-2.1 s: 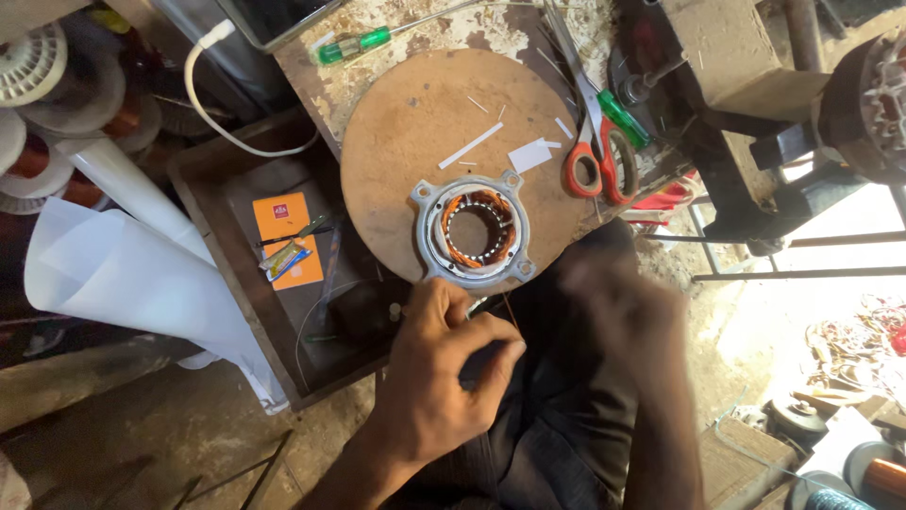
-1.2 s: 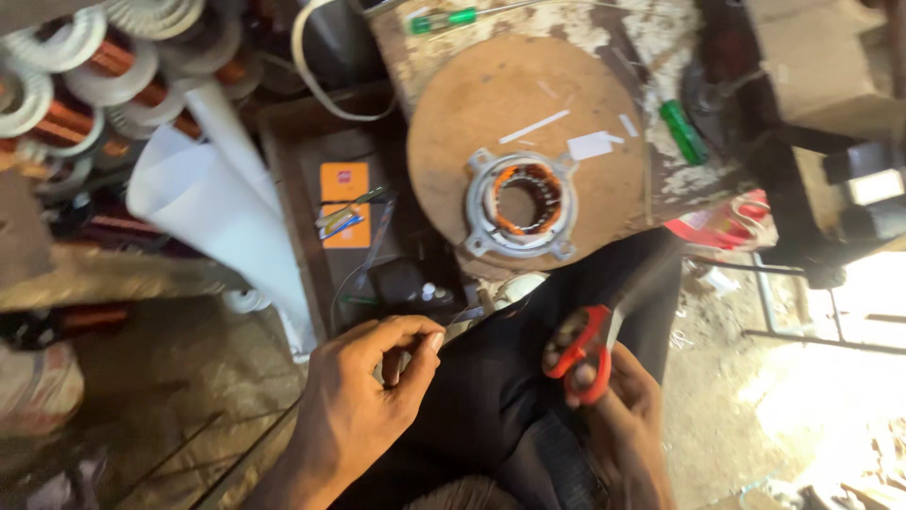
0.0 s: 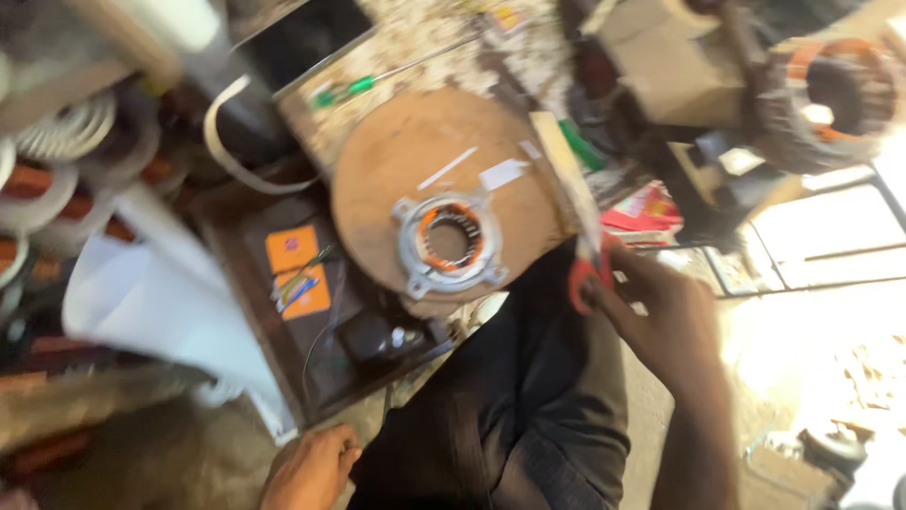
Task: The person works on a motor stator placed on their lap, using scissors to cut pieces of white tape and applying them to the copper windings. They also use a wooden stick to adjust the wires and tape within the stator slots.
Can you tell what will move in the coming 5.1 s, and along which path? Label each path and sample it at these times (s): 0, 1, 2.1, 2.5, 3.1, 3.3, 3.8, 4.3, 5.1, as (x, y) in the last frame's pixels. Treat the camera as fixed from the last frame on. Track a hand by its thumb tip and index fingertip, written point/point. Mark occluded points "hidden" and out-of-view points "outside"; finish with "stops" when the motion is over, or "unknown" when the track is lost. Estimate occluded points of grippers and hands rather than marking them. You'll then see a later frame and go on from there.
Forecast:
red-handled scissors: (583, 227) (564, 173) stops
roll of masking tape: hidden hidden (615, 241) (591, 350) (564, 350) (565, 354) (545, 365) (528, 355) (540, 371)
left hand: (349, 453)/(345, 448) outside (724, 200)/(715, 214) (721, 464)/(711, 405) (676, 468)/(671, 429) (681, 464)/(665, 395) (626, 456)/(622, 380) (565, 402)/(568, 363) (597, 458)/(607, 392)
right hand: (593, 293)/(608, 250) (814, 236)/(823, 231) (738, 341)/(735, 324) (621, 364)/(606, 372) (708, 421)/(715, 376) (668, 438)/(703, 402) (645, 422)/(647, 407) (617, 409)/(617, 394) (662, 429)/(669, 422)

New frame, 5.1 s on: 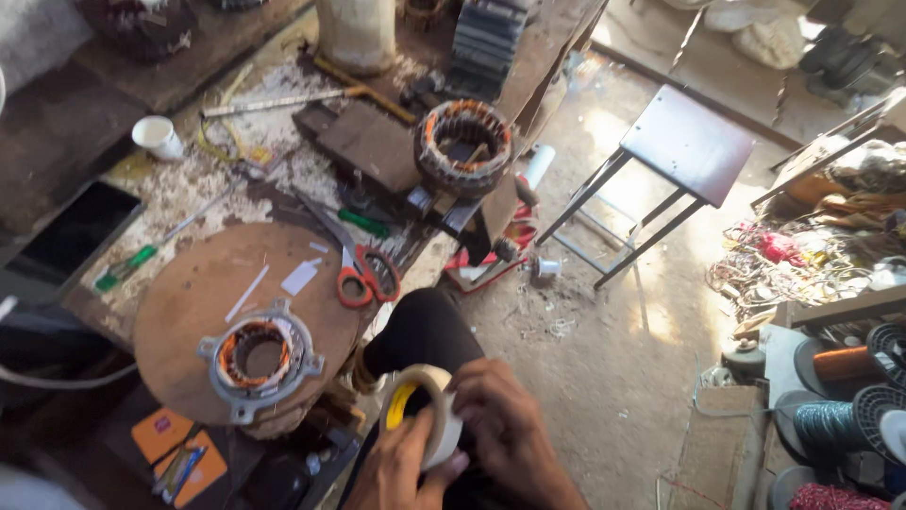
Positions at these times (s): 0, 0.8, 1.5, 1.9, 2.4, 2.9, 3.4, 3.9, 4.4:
roll of masking tape: (420, 414) (417, 428) (456, 460) (468, 486) stops
motor stator in silver housing: (260, 360) (260, 360) (260, 360) (260, 360) (281, 366) (272, 363) (272, 366) (271, 363) (276, 368)
strip of white tape: hidden (471, 404) (473, 396) (414, 381) (363, 399) (326, 385) (282, 402) (261, 401) (269, 399)
left hand: (458, 463)/(442, 401) (433, 424)/(433, 411) (461, 499)/(458, 450) (320, 427)/(287, 410) (224, 388)/(217, 338) (211, 388)/(190, 348) (252, 422)/(177, 339) (223, 394)/(173, 335) (220, 407)/(236, 384)
right hand: (473, 408)/(465, 399) (460, 416)/(462, 346) (468, 396)/(463, 380) (402, 383)/(398, 322) (350, 403)/(333, 375) (297, 398)/(286, 338) (272, 410)/(260, 347) (281, 404)/(264, 340) (289, 384)/(273, 318)

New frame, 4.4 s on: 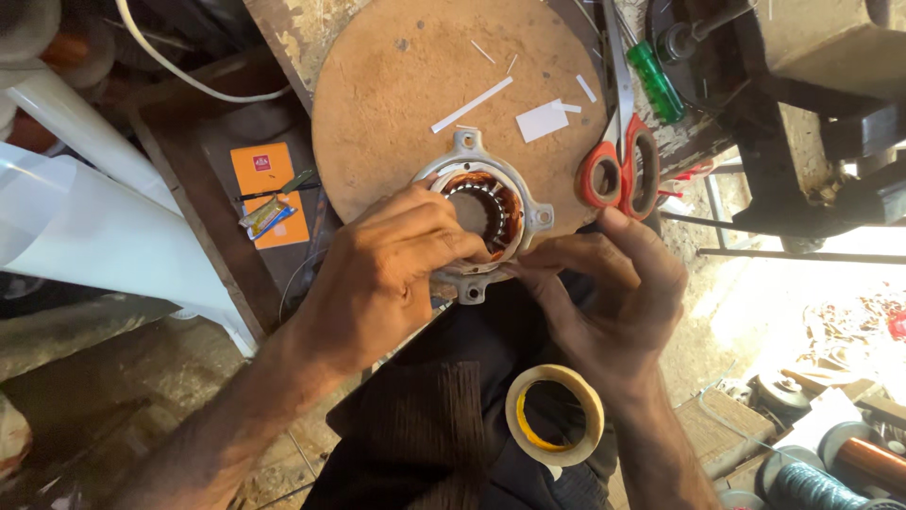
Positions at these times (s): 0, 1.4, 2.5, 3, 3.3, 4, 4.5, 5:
roll of masking tape: (553, 414) (553, 414) (562, 400) (581, 380) (555, 383) (509, 382) (521, 389) (542, 422)
strip of white tape: (481, 266) hidden (469, 236) (469, 236) (469, 236) (469, 236) (469, 236) hidden
strip of white tape: hidden hidden hidden (661, 435) (645, 413) (579, 412) (643, 381) (504, 286)
left hand: (435, 251)/(477, 242) (448, 256)/(449, 247) (534, 438)/(565, 429) (602, 462)/(627, 435) (629, 439)/(629, 382) (577, 413)/(570, 400) (544, 460)/(572, 410) (485, 331)/(461, 262)
right hand: (518, 268)/(610, 206) (496, 273)/(479, 246) (738, 382)/(717, 351) (649, 449)/(669, 418) (675, 405)/(677, 403) (587, 413)/(588, 398) (643, 385)/(654, 376) (499, 291)/(576, 220)

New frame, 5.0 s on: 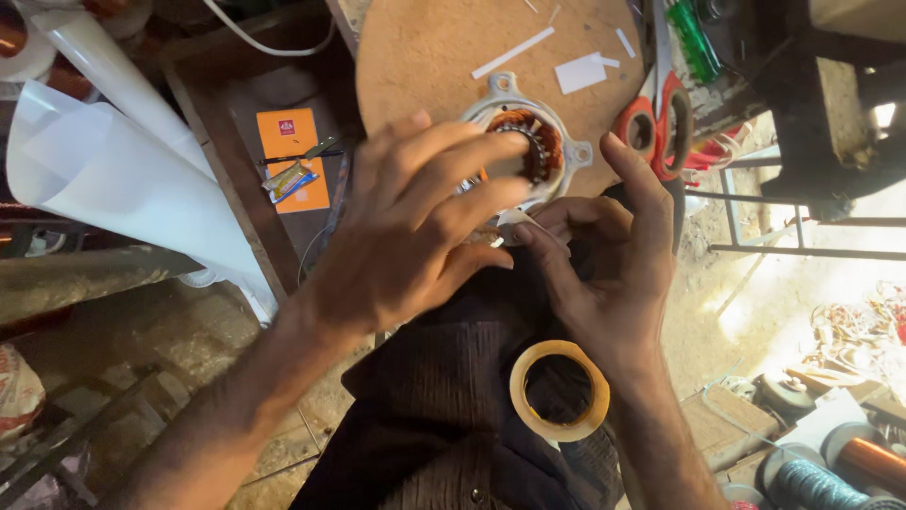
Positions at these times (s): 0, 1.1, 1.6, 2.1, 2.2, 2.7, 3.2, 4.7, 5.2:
motor stator in silver housing: (515, 153) (513, 154) (512, 130) (505, 145) (500, 145) (508, 162) (507, 164) (498, 164) (498, 164)
strip of white tape: hidden (479, 123) (482, 101) hidden hidden hidden (467, 152) stops
strip of white tape: (535, 227) (533, 200) (513, 184) (500, 193) (495, 194) (521, 208) (526, 203) (518, 203) (518, 203)
left hand: (516, 267)/(503, 180) (485, 195)/(520, 187) (487, 194)/(503, 177) (492, 171)/(488, 162) (487, 174)/(476, 170) (501, 200)/(502, 181) (428, 206)/(444, 183) (490, 248)/(512, 225) (494, 258)/(509, 229)
right hand: (528, 235)/(612, 157) (555, 203)/(642, 139) (556, 226)/(551, 201) (521, 201)/(514, 171) (526, 208)/(508, 180) (551, 188)/(526, 179) (575, 251)/(583, 239) (517, 250)/(522, 232) (567, 243)/(580, 225)

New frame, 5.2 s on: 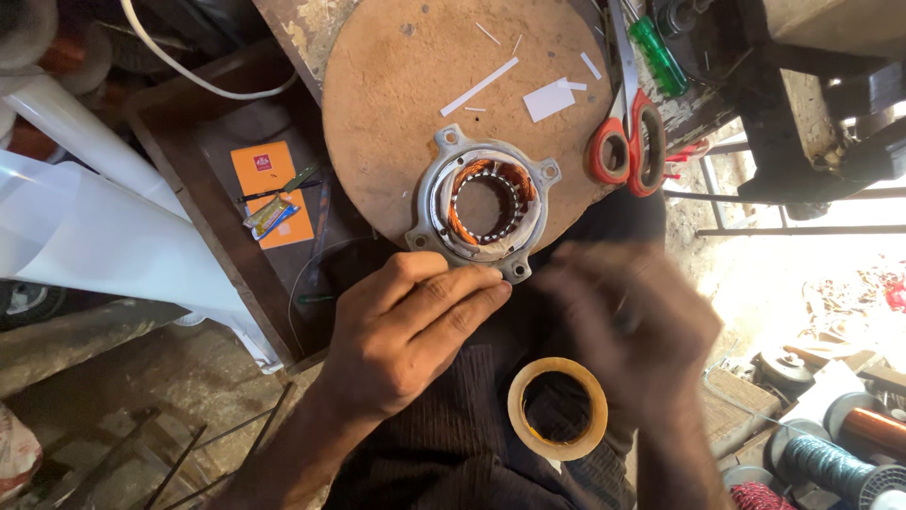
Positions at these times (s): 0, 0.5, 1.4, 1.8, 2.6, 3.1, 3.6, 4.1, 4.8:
red-handled scissors: (628, 85) (631, 180) outside (468, 481) (730, 180) (728, 122) (649, 326) (608, 432) (629, 429)
thin cream stick-like sleeve: hidden hidden hidden hidden hidden outside (750, 185) (611, 412) (641, 409)
thin copper wire ends: hidden hidden (284, 396) (297, 367) outside hidden hidden hidden hidden
left hand: (488, 308)/(501, 281) (411, 266)/(390, 210) (246, 434)/(226, 426) (300, 388)/(285, 379) outside outside (663, 216)/(677, 184) (618, 424)/(606, 383) (644, 415)/(634, 401)
right hand: (559, 282)/(571, 264) (668, 230)/(660, 207) outside/(422, 499) outside/(503, 505) (649, 231)/(683, 223) (647, 181)/(678, 177) (610, 464)/(559, 367) outside/(558, 470) (567, 506)/(588, 497)

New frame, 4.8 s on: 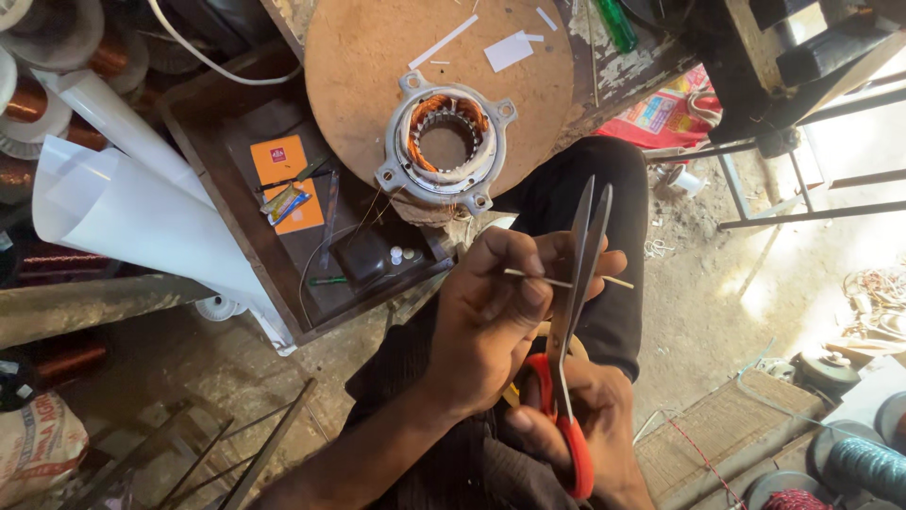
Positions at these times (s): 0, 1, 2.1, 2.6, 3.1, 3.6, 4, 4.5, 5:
red-handled scissors: (562, 333) (517, 50) stops
motor stator in silver housing: (444, 143) (444, 143) (444, 143) (444, 143) (444, 143) (461, 156) (449, 150) (438, 140) (426, 128)
strip of white tape: (467, 171) (467, 171) (467, 171) (467, 171) (467, 171) (453, 164) (447, 161) (445, 158) (458, 150)
thin cream stick-like sleeve: (545, 279) (358, 182) (286, 178) (309, 186) hidden hidden hidden hidden (413, 183)
thin cream stick-like sleeve: (612, 279) (392, 54) stops
left hand: (545, 281)/(541, 275) (356, 207)/(365, 182) (294, 195)/(281, 166) (322, 205)/(307, 181) (373, 237)/(366, 208) (394, 207)/(404, 175) (421, 180)/(395, 130) (423, 167)/(398, 145) (448, 250)/(448, 220)
right hand: (513, 423)/(539, 422) (478, 183)/(480, 164) (381, 210)/(382, 188) (376, 209)/(374, 189) (378, 234)/(367, 195) (452, 256)/(458, 245) (459, 217)/(466, 205) (495, 167)/(500, 154) (455, 272)/(461, 256)

